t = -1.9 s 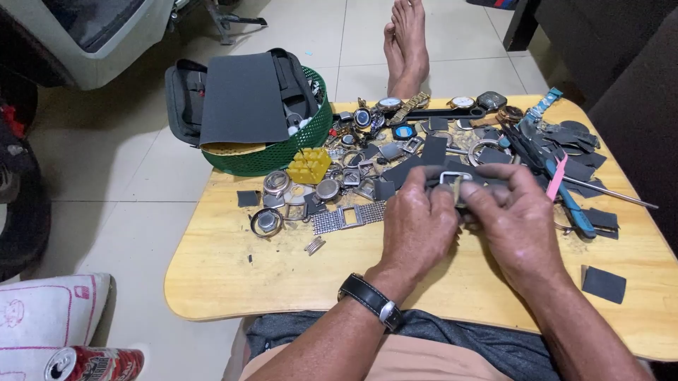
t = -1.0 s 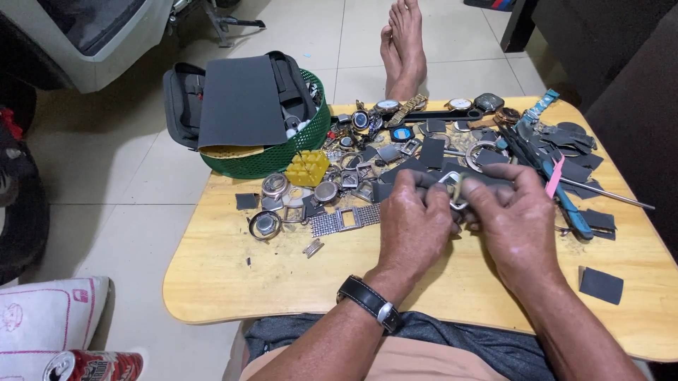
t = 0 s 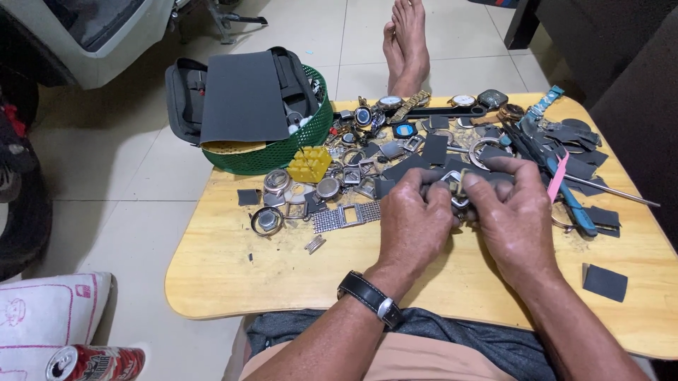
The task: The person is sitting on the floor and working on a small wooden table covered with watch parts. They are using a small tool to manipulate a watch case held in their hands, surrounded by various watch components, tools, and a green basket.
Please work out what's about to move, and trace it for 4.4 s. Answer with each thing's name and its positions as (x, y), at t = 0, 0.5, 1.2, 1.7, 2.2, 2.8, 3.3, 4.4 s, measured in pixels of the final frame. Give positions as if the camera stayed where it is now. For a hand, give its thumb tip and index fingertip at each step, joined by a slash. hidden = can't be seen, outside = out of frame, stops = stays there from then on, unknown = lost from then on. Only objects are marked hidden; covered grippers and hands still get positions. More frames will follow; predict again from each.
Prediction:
square silver watch case: (456, 188) (460, 190) (461, 193) (456, 191) (462, 197) (466, 203) stops

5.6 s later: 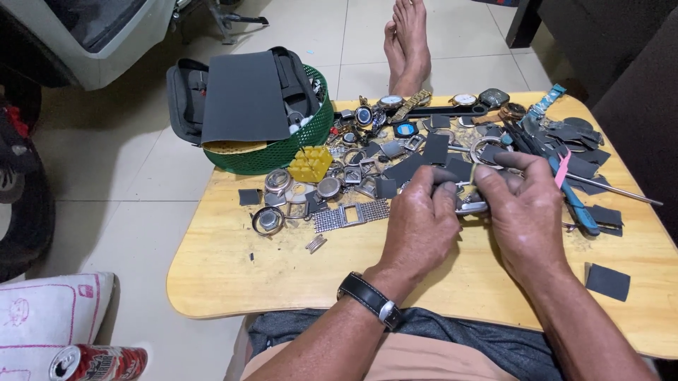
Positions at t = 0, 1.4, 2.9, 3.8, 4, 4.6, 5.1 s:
square silver watch case: (469, 198) (372, 179) (434, 198) stops
small folded sandpaper piece: (476, 175) (461, 183) (438, 181) (431, 189) (432, 187) (439, 185) (439, 184)
left hand: (451, 191)/(457, 185) (355, 172)/(362, 165) (416, 188)/(421, 186) stops
right hand: (481, 176)/(499, 157) (467, 183)/(475, 161) (448, 177)/(454, 165) (437, 185)/(443, 175) (439, 183)/(446, 173) (447, 183)/(453, 169) (447, 185)/(453, 173)

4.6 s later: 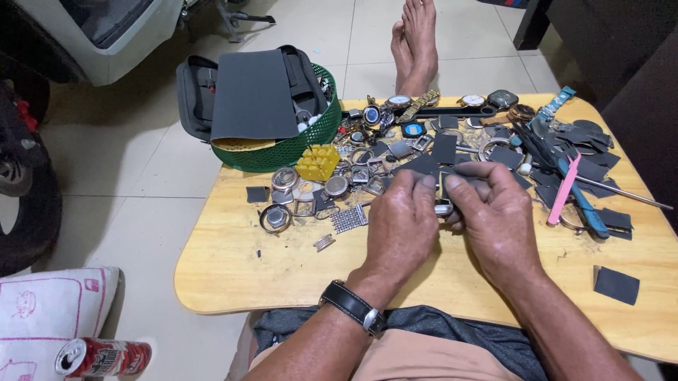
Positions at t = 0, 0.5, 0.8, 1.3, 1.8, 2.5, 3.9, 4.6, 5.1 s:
small folded sandpaper piece: (445, 184) (445, 183) (438, 189) (447, 191) (447, 187) (437, 198) (457, 178) (443, 189) (452, 182)
right hand: (453, 182)/(459, 168) (453, 184)/(459, 172) (446, 187)/(450, 173) (452, 187)/(454, 170) (455, 184)/(461, 169) (442, 196)/(455, 176) (468, 179)/(476, 168) (451, 190)/(462, 167) (462, 181)/(470, 166)

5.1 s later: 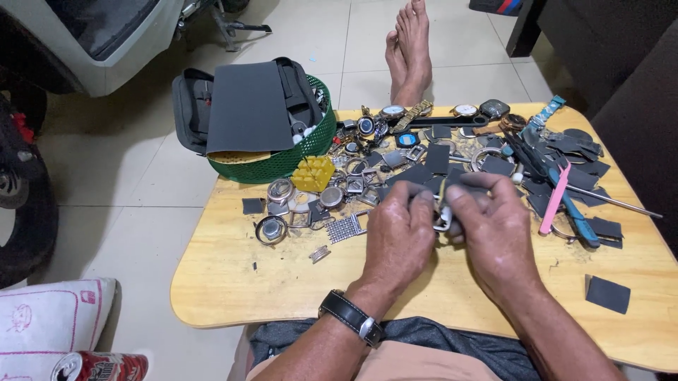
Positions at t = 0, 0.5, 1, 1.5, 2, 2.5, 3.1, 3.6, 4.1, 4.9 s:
square silver watch case: (441, 213) (432, 203) (440, 212) (427, 205) (431, 207) (438, 213) (442, 216) (430, 208) (443, 214) (435, 210)
small folded sandpaper piece: (445, 194) (435, 209) (442, 195) (438, 210) (436, 203) (440, 200) (445, 201) (440, 207) (447, 194) (440, 206)
left hand: (420, 199)/(429, 198) (413, 193)/(420, 192) (417, 196)/(428, 197) (406, 193)/(414, 190) (409, 194)/(416, 192) (417, 196)/(423, 195) (421, 199)/(430, 199) (412, 193)/(421, 192) (420, 197)/(427, 195) (411, 193)/(420, 192)
right hand: (454, 193)/(462, 178) (440, 207)/(451, 182) (449, 195)/(457, 180) (443, 207)/(450, 183) (442, 203)/(447, 188) (444, 199)/(449, 185) (450, 197)/(455, 176) (445, 205)/(451, 185) (453, 194)/(459, 179) (445, 204)/(457, 183)

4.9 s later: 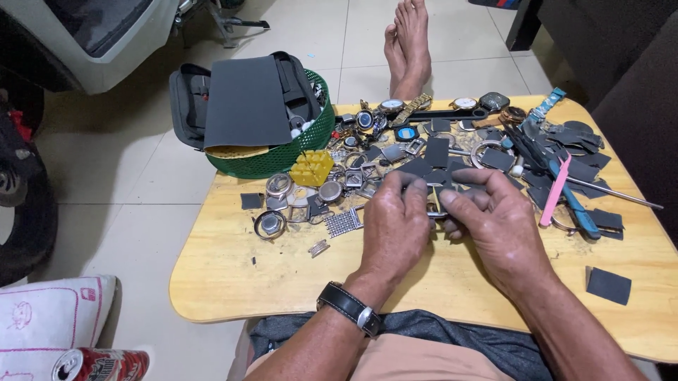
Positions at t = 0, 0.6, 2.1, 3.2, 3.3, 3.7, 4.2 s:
small folded sandpaper piece: (441, 199) (444, 194) (447, 188) (455, 182) (446, 194) (452, 184) (444, 195)
left hand: (411, 185)/(420, 184) (415, 187)/(421, 184) (428, 191)/(434, 187) (434, 192)/(432, 191) (427, 190)/(423, 184) (434, 195)/(435, 179) (426, 189)/(426, 174)
right hand: (446, 196)/(458, 176) (452, 191)/(460, 174) (455, 186)/(470, 171) (460, 179)/(471, 167) (451, 191)/(467, 171) (459, 183)/(471, 167) (450, 194)/(463, 171)

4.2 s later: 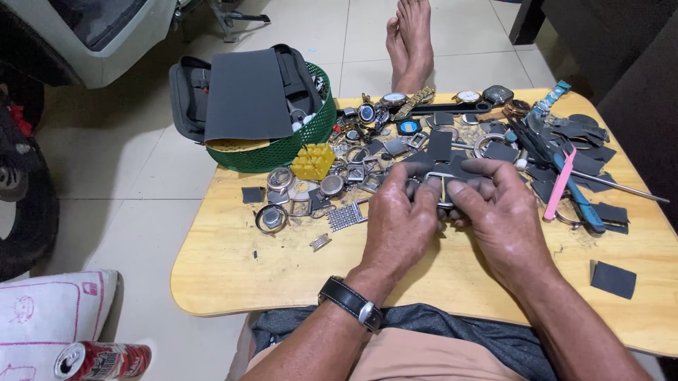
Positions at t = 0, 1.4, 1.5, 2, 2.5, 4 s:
small folded sandpaper piece: (447, 189) (453, 180) (447, 189) (445, 193) (456, 175) (443, 191)
left hand: (429, 183)/(428, 168) (433, 184)/(439, 178) (425, 182)/(431, 176) (424, 179)/(422, 175) (434, 180)/(436, 173) (418, 181)/(424, 175)
right hand: (453, 188)/(466, 165) (458, 176)/(470, 162) (453, 185)/(467, 165) (448, 192)/(462, 168) (465, 176)/(478, 162) (452, 191)/(457, 173)

